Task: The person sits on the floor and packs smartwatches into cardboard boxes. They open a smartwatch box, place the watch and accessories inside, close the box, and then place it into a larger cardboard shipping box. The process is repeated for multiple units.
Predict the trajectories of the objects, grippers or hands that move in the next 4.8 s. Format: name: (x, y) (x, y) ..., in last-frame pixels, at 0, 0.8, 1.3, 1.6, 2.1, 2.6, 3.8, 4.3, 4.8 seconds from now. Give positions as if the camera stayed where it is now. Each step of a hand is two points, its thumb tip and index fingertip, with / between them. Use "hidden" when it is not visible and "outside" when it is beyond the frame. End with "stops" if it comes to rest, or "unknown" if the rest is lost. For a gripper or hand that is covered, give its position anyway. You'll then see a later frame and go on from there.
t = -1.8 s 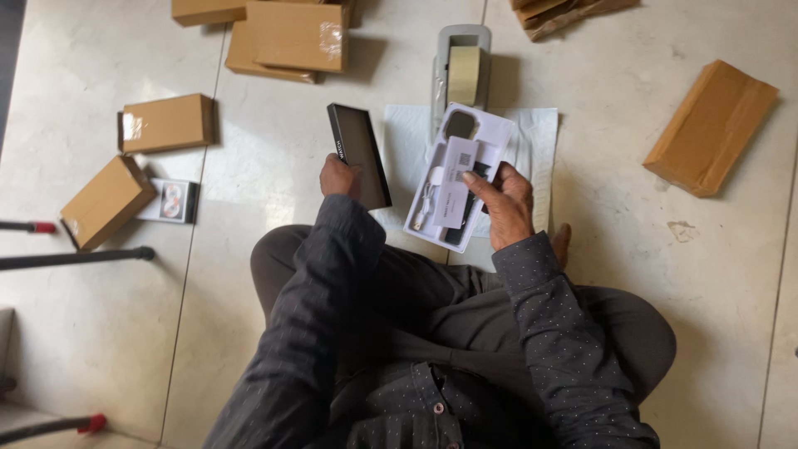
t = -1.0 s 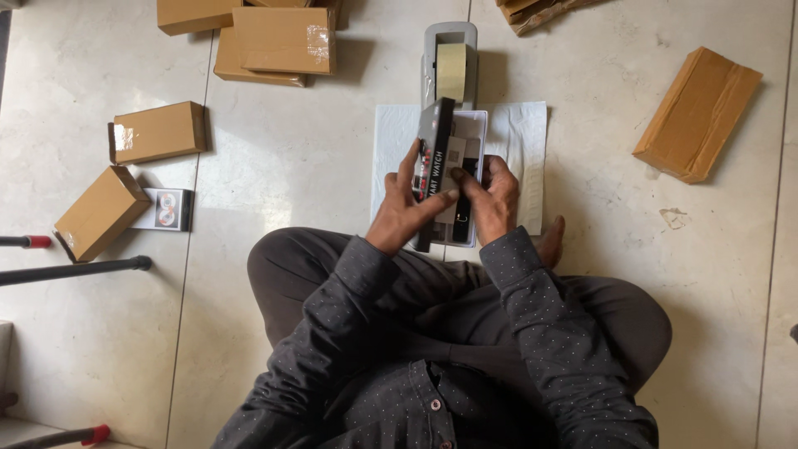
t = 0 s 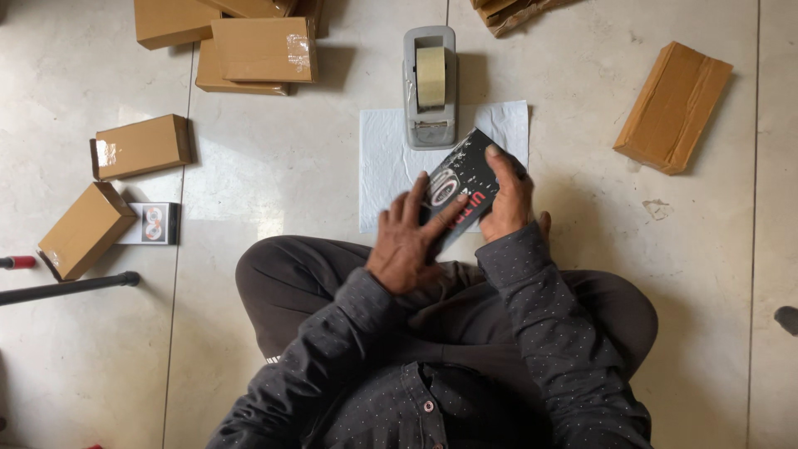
black smartwatch box: (461, 190) (407, 189) (419, 180) (419, 193) (390, 210) (401, 194) (402, 192) (504, 151) (497, 164)
left hand: (433, 269)/(459, 192) (345, 165)/(352, 178) (354, 173)/(367, 187) (409, 207)/(365, 161) (384, 170)/(414, 203) (373, 156)/(397, 187) (376, 167)/(378, 189) (376, 163)/(385, 180) (382, 170)/(383, 181)
right hand: (501, 148)/(484, 143) (443, 172)/(442, 178) (453, 165)/(456, 157) (450, 169)/(453, 162) (463, 152)/(432, 163) (454, 162)/(449, 169) (421, 190)/(422, 189) (517, 150)/(510, 152) (512, 164)/(516, 167)

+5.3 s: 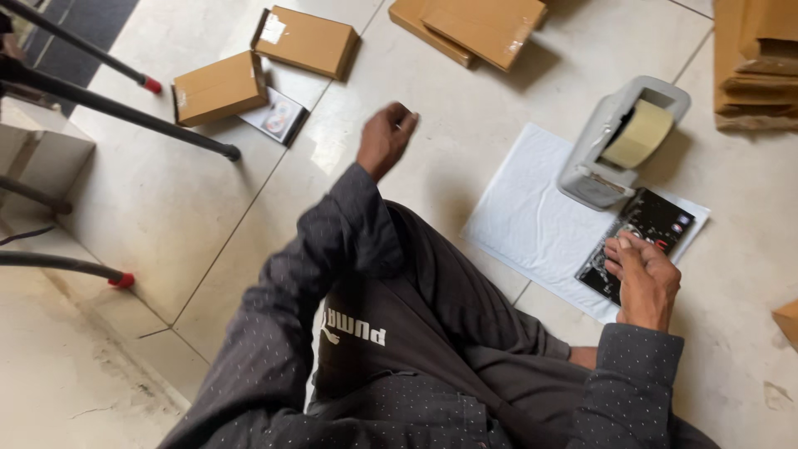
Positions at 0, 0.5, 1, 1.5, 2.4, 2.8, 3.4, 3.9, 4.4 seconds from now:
black smartwatch box: (638, 243) (638, 243) (638, 243) (638, 243) (638, 243) (638, 243) (713, 239) (599, 239) (577, 247)
brown cardboard shipping box: (305, 42) (308, 43) (451, 165) (485, 165) (657, 310) (651, 329) (598, 298) (560, 297) (578, 281)
left hand: (414, 115)/(408, 122) (357, 91)/(339, 65) (443, 171)/(405, 131) (492, 192)/(494, 103) (586, 244)/(593, 212) (577, 249)/(592, 259) (556, 227)/(571, 246) (546, 217)/(537, 238) (572, 248)/(570, 210)
right hand: (626, 243)/(620, 236) (607, 241)/(606, 233) (597, 237)/(599, 228) (570, 243)/(574, 235) (649, 255)/(628, 253) (630, 251)/(622, 254) (726, 269)/(713, 256) (586, 275)/(605, 252) (567, 270)/(615, 235)

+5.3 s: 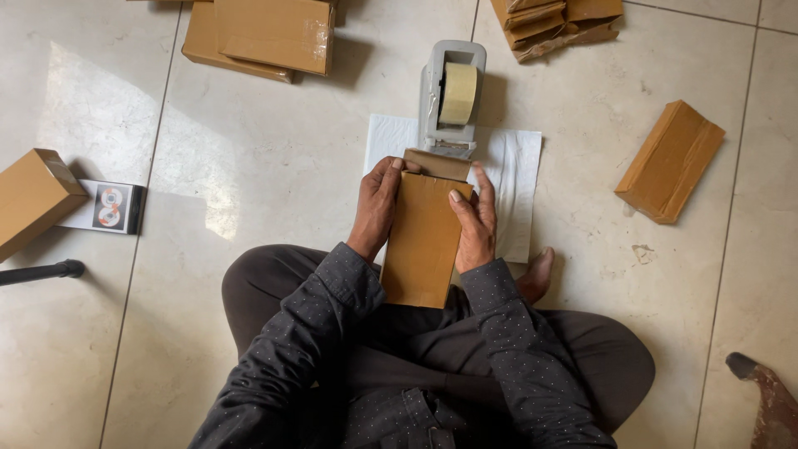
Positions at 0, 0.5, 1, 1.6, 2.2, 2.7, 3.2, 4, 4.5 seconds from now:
brown cardboard shipping box: (424, 234) (430, 242) (431, 242) (433, 244) (424, 254) (431, 223) (435, 218) (428, 225) (405, 246)
left hand: (397, 160)/(416, 172) (430, 180)/(433, 169) (417, 172)/(416, 164) (425, 181)/(427, 179) (444, 212)/(433, 192) (440, 181)/(430, 164) (440, 177)/(431, 152) (427, 179)/(412, 163) (407, 209)/(395, 189)
right hand: (456, 196)/(474, 166) (476, 185)/(466, 186) (476, 183)/(470, 188) (486, 186)/(470, 189) (459, 190)/(458, 197) (452, 116)/(457, 133) (450, 131)/(454, 143) (441, 154)/(442, 168) (470, 183)/(468, 198)

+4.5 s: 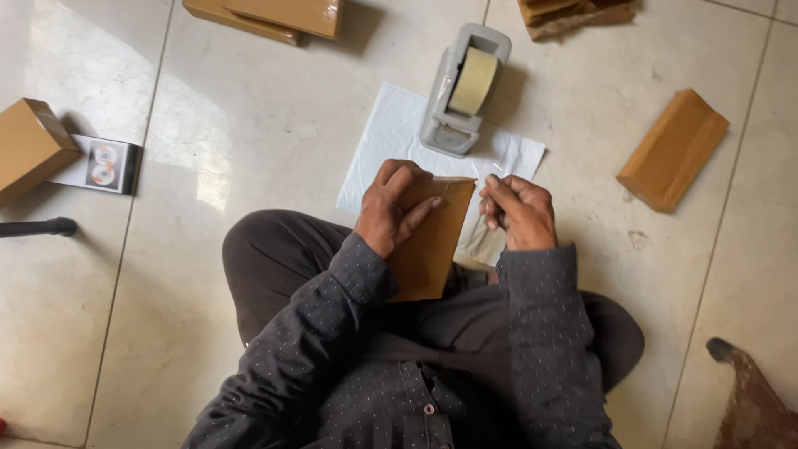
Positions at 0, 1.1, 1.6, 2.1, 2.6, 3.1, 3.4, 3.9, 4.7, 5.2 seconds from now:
brown cardboard shipping box: (429, 239) (456, 282) (434, 271) (437, 264) (475, 264) (462, 274) (487, 226) (391, 183) hidden hidden
brown cardboard shipping box: (27, 150) (27, 150) (27, 150) (27, 150) (27, 150) (27, 150) (27, 150) (27, 150) (27, 150) outside
black smartwatch box: (97, 165) (97, 165) (97, 165) (97, 165) (97, 165) (97, 165) (97, 165) (97, 165) (97, 165) (114, 151)
left hand: (433, 203)/(424, 181) (444, 299)/(447, 270) (416, 301)/(442, 248) (446, 264)/(420, 243) (459, 255)/(428, 202) (435, 216)/(414, 210) (429, 234)/(390, 207) (388, 208)/(389, 197) (194, 183)/(181, 180) (131, 131)/(44, 127)
right hand: (494, 183)/(489, 197) (450, 285)/(454, 301) (447, 282)/(465, 283) (446, 288)/(460, 268) (536, 266)/(530, 254) (522, 264)/(518, 255) (526, 266)/(546, 255) (469, 282)/(488, 263) (411, 286)/(427, 255) (415, 263)/(427, 247)

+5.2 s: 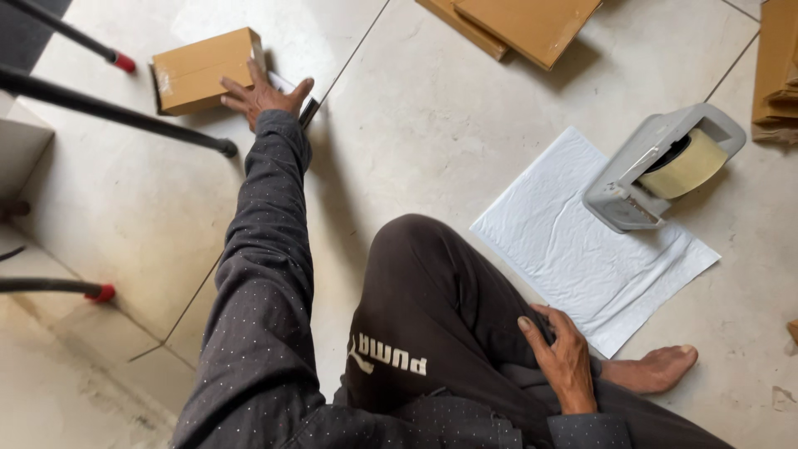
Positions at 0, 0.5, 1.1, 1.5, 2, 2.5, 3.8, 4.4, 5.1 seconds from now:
brown cardboard shipping box: (207, 71) (422, 81) (386, 119) (359, 133) stops
black smartwatch box: (291, 97) (411, 149) (354, 213) (543, 329) (661, 350) (614, 324) (581, 242) (497, 182) (503, 203)
white plastic watch tray: hidden hidden hidden hidden hidden hidden (613, 300) (637, 265) (649, 309)
smartwatch body: hidden hidden hidden hidden hidden hidden (656, 272) (606, 257) (606, 257)
black ribbed watch strap: hidden hidden hidden hidden hidden hidden (626, 330) (591, 276) (591, 276)
short black watch strap: hidden hidden hidden hidden hidden hidden (606, 324) (619, 325) (639, 327)
left hand: (305, 85)/(242, 56) (414, 179)/(426, 120) (347, 219)/(343, 182) (365, 302)/(464, 244) (582, 332)/(578, 268) (571, 291)/(557, 277) (590, 245)/(557, 197) (507, 201)/(510, 147) (488, 190)/(489, 155)
right hand: (521, 317)/(534, 305) (521, 305)/(532, 295) (532, 322)/(542, 312) (556, 336)/(548, 316) (604, 323)/(614, 312) (578, 321)/(605, 302) (612, 311)/(609, 302) (576, 285)/(662, 274) (659, 346)/(651, 318)

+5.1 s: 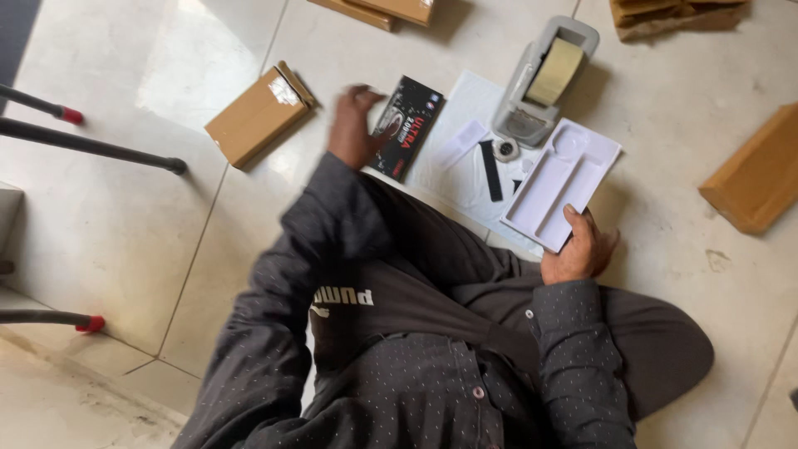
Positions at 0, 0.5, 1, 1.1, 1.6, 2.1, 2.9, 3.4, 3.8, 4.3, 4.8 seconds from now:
brown cardboard shipping box: (259, 116) (339, 117) (368, 109) (361, 97) (335, 110) stops
white plastic watch tray: (561, 185) (553, 187) (559, 189) (567, 186) (571, 188) (429, 132) (466, 153) (521, 231) stops
smartwatch body: (505, 148) (505, 148) (505, 148) (505, 148) (505, 148) (505, 148) (545, 179) (593, 179) (579, 176) stops
left hand: (397, 132)/(384, 100) (324, 157)/(323, 95) (374, 119)/(353, 93) (345, 94)/(353, 97) (409, 88)/(406, 90) (412, 112)/(415, 113) (451, 132)/(451, 122) (512, 207)/(515, 203) (513, 205)/(516, 200) stops
right hand: (575, 214)/(569, 193) (564, 213)/(557, 197) (577, 216)/(570, 201) (578, 221)/(575, 205) (585, 215)/(592, 207) (522, 177)/(531, 176) (566, 180)/(549, 163) (614, 181)/(597, 164) (599, 175)/(578, 166) (617, 168)/(583, 163) (625, 167)/(581, 164)

